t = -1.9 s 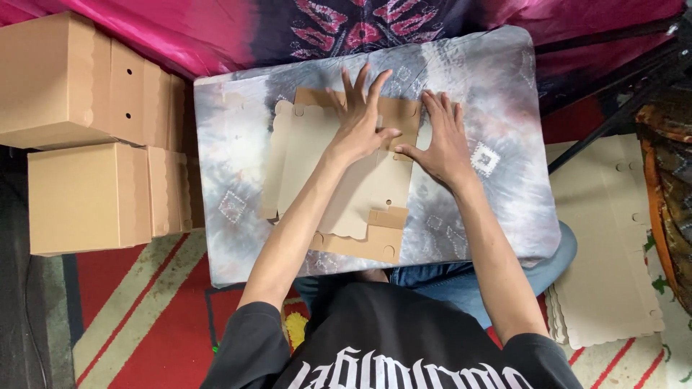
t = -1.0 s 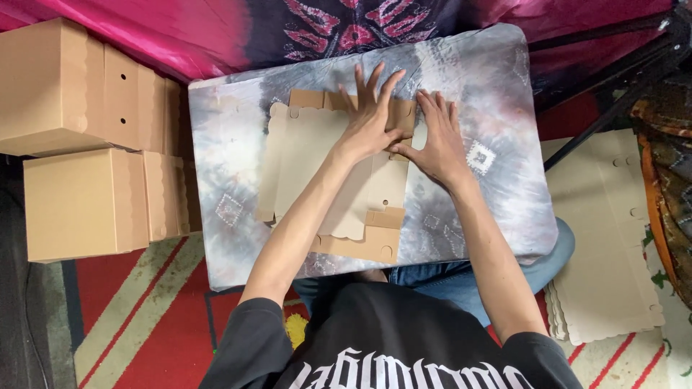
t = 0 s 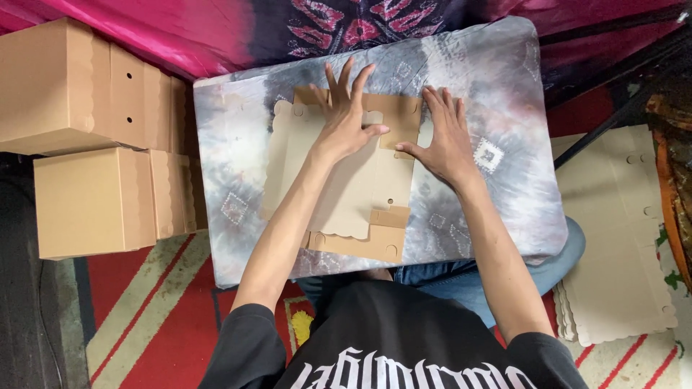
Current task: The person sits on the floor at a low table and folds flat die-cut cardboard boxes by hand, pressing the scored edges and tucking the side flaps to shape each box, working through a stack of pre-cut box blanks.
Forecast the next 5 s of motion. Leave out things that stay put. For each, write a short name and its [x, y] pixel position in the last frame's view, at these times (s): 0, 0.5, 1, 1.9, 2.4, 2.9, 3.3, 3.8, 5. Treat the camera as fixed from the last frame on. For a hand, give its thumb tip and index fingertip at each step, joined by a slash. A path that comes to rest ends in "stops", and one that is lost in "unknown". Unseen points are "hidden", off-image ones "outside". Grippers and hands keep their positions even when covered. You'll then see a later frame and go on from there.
left hand: [389, 130]/[370, 67] [396, 133]/[382, 72] [414, 135]/[409, 72] [390, 130]/[375, 68] [397, 134]/[387, 73] [412, 135]/[404, 69] [389, 134]/[372, 69] [388, 134]/[370, 71] [410, 136]/[408, 70]

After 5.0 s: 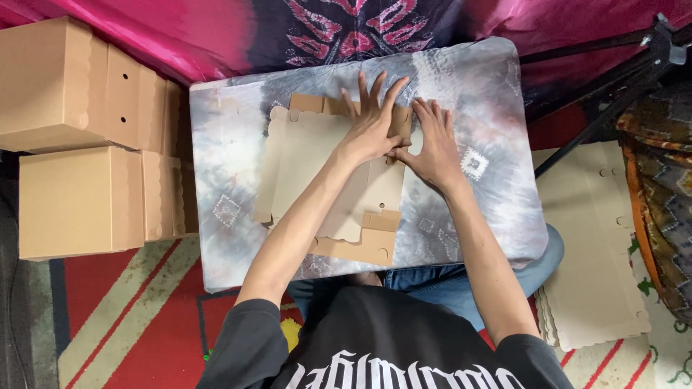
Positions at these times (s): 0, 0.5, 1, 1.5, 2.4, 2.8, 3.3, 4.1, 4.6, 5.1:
left hand: [403, 144]/[403, 81] [399, 143]/[396, 83] [386, 138]/[375, 77] [398, 142]/[393, 81] [386, 143]/[383, 82] [406, 141]/[400, 83] [399, 141]/[394, 86] [400, 141]/[396, 86] [396, 140]/[394, 86] [384, 140]/[377, 82]

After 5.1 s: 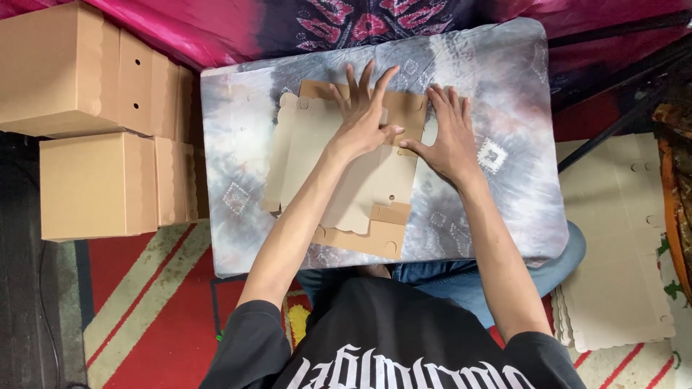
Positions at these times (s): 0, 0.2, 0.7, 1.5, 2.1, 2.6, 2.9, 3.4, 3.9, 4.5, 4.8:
left hand: [398, 129]/[393, 68] [414, 132]/[417, 73] [415, 130]/[407, 67] [412, 132]/[406, 69] [413, 128]/[409, 67] [401, 130]/[390, 68] [414, 132]/[404, 70] [416, 131]/[411, 68] [415, 125]/[408, 65] [413, 129]/[405, 67] [389, 132]/[376, 75]

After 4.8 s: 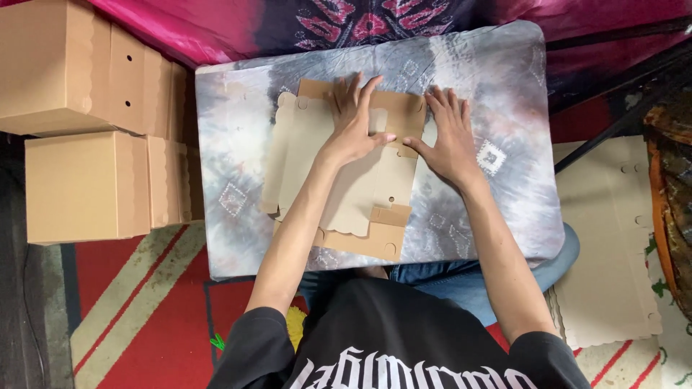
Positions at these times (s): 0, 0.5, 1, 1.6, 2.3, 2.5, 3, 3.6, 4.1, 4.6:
right hand: [403, 141]/[426, 96] [389, 132]/[413, 75] [392, 132]/[421, 72] [394, 133]/[425, 74] [384, 130]/[406, 72] [397, 134]/[429, 73] [390, 133]/[415, 73] stops

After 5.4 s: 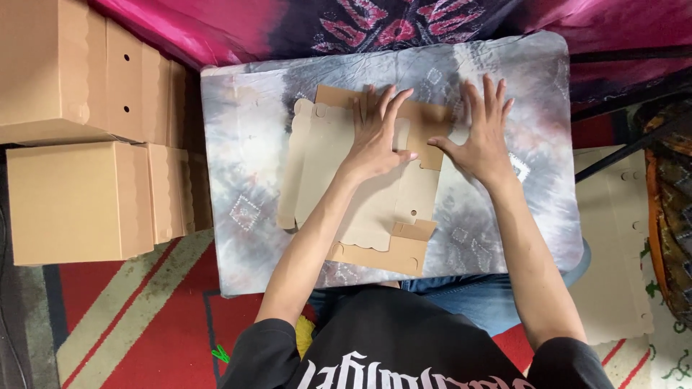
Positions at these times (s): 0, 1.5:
right hand: [422, 143]/[467, 80] [402, 144]/[434, 84]

